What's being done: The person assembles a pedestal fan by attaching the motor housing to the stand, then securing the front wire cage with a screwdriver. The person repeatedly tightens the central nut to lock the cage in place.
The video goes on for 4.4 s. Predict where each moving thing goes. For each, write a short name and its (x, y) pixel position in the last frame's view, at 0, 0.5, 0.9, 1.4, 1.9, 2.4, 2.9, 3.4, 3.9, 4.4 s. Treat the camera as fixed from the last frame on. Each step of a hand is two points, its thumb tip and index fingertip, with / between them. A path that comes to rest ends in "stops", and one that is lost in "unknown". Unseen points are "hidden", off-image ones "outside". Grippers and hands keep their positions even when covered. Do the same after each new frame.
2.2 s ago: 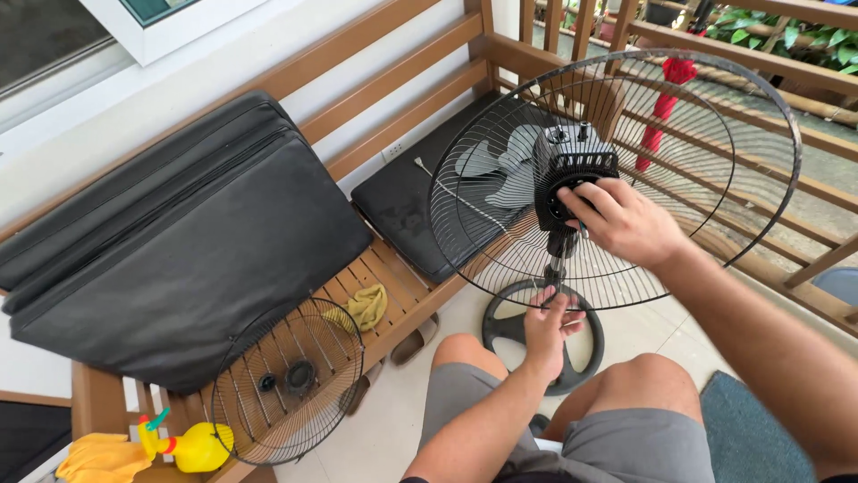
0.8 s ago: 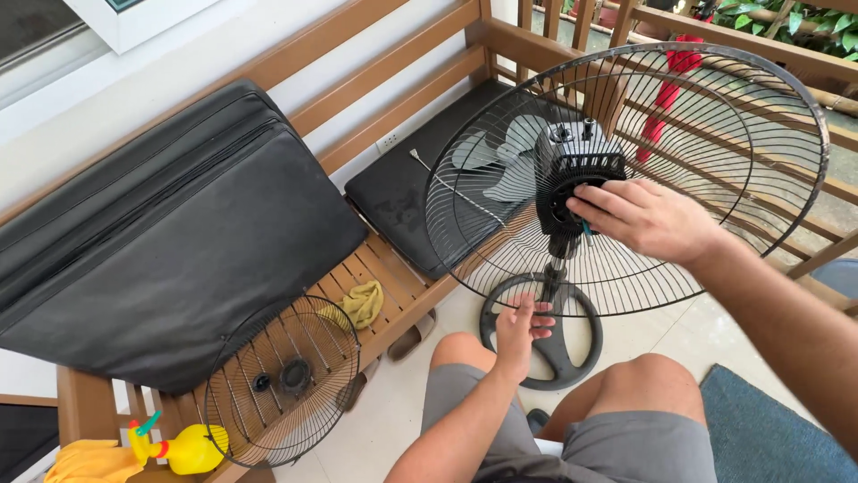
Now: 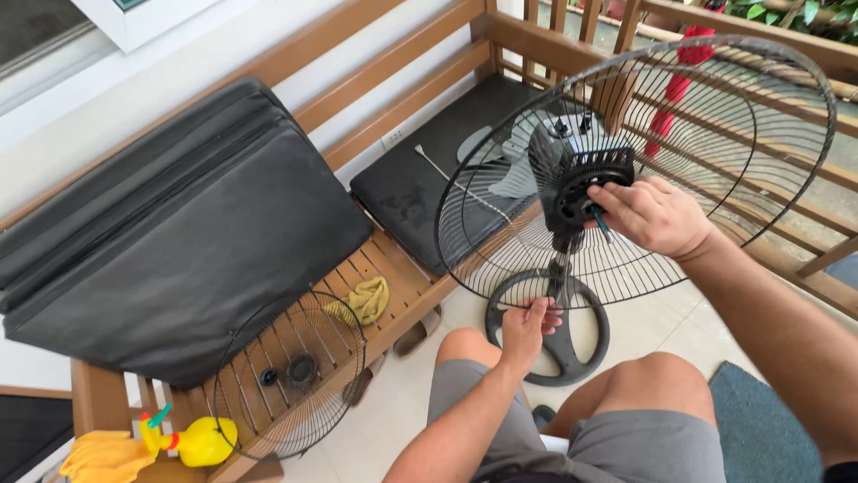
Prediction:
black pedestal fan body: (574, 156) (579, 153) (585, 160) (579, 188) (566, 209) (579, 193) (575, 177) (593, 169) stops
black wire rear fan cage: (603, 185) (601, 188) (618, 192) (630, 237) (620, 254) (602, 227) (590, 209) (614, 205) (615, 211) (614, 203)
black plastic cage lock nut: (593, 207) (584, 211) (609, 215) (630, 258) (621, 271) (584, 247) (591, 222) stops
left hand: (541, 299)/(553, 305) (536, 301)/(545, 308) (455, 284)/(475, 277) (549, 210)/(566, 194) (533, 236)/(540, 200) (487, 364)/(494, 364) (513, 292)/(517, 295) (504, 290)/(508, 289) (522, 323)/(522, 322) (565, 383)/(562, 375)
right hand: (601, 218)/(592, 192) (574, 223)/(598, 194) (588, 214)/(610, 190) (603, 263)/(645, 243) (606, 284)/(644, 259) (583, 267)/(600, 237) (728, 231)/(799, 198) (760, 216)/(794, 190) (647, 245)/(654, 219) (768, 225)/outside

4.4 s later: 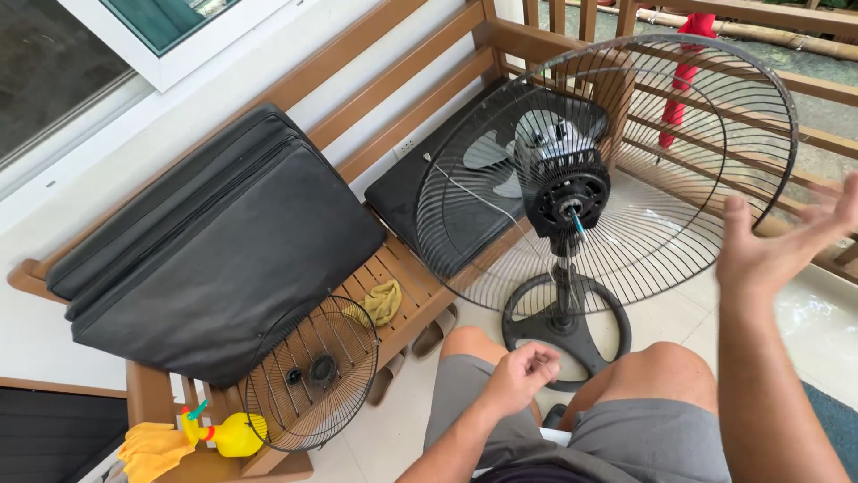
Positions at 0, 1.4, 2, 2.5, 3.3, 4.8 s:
black wire rear fan cage: (576, 193) (576, 193) (581, 188) (579, 181) (579, 176) (569, 179)
left hand: (556, 367)/(555, 360) (538, 170)/(520, 126) (544, 79)/(520, 67) (535, 74)/(508, 86) (547, 68)/(515, 85) (545, 70)/(510, 91)
right hand: (734, 200)/(817, 176) (591, 206)/(569, 182) (553, 226)/(579, 188) (553, 218)/(584, 183) (550, 205)/(584, 183) (591, 201)/(557, 188)

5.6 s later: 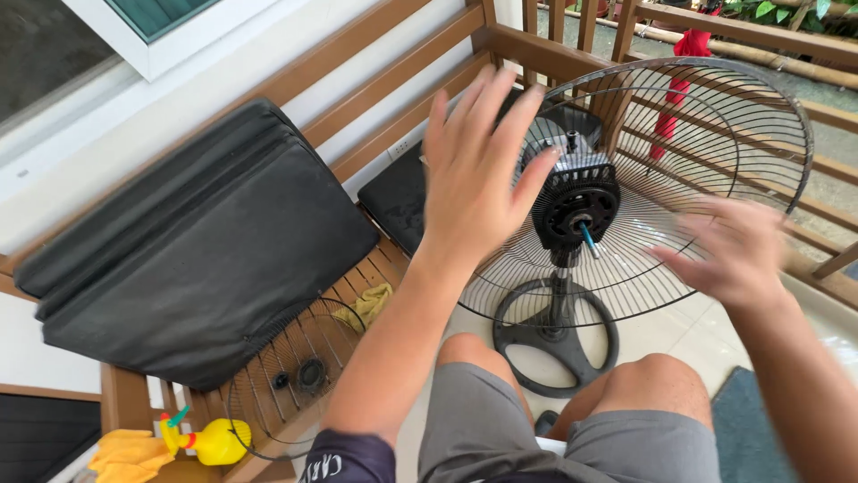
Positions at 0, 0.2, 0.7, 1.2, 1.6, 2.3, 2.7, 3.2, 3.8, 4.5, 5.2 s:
black pedestal fan body: (572, 172) (572, 172) (567, 165) (565, 164) (570, 165) (572, 155) (566, 167) (583, 197) (583, 186) (567, 172) (569, 189)
black wire rear fan cage: (590, 204) (590, 204) (582, 205) (570, 203) (574, 203) (575, 194) (555, 209) (525, 221) (553, 221) (541, 197) (545, 200)
black plastic cage lock nut: (581, 223) (581, 223) (581, 223) (581, 223) (581, 223) (560, 204) (536, 221) (509, 227) (530, 229) (520, 210) (523, 213)
left hand: (543, 157)/(521, 111) (473, 322)/(466, 316) (517, 300)/(524, 299) (497, 284)/(503, 287) (494, 280)/(489, 274) (584, 216)/(544, 191) (554, 238)/(522, 203) (521, 246)/(501, 207) (546, 231)/(517, 215) (534, 199)/(513, 211) (531, 191)/(522, 208)
right hand: (659, 247)/(685, 217) (703, 295)/(710, 288) (548, 267)/(554, 256) (548, 258)/(563, 244) (549, 258)/(559, 243) (585, 227)/(576, 210) (558, 248)/(567, 227) (540, 260)/(532, 261) (677, 200)/(649, 156) (587, 163)/(583, 129) (579, 239)/(542, 143)

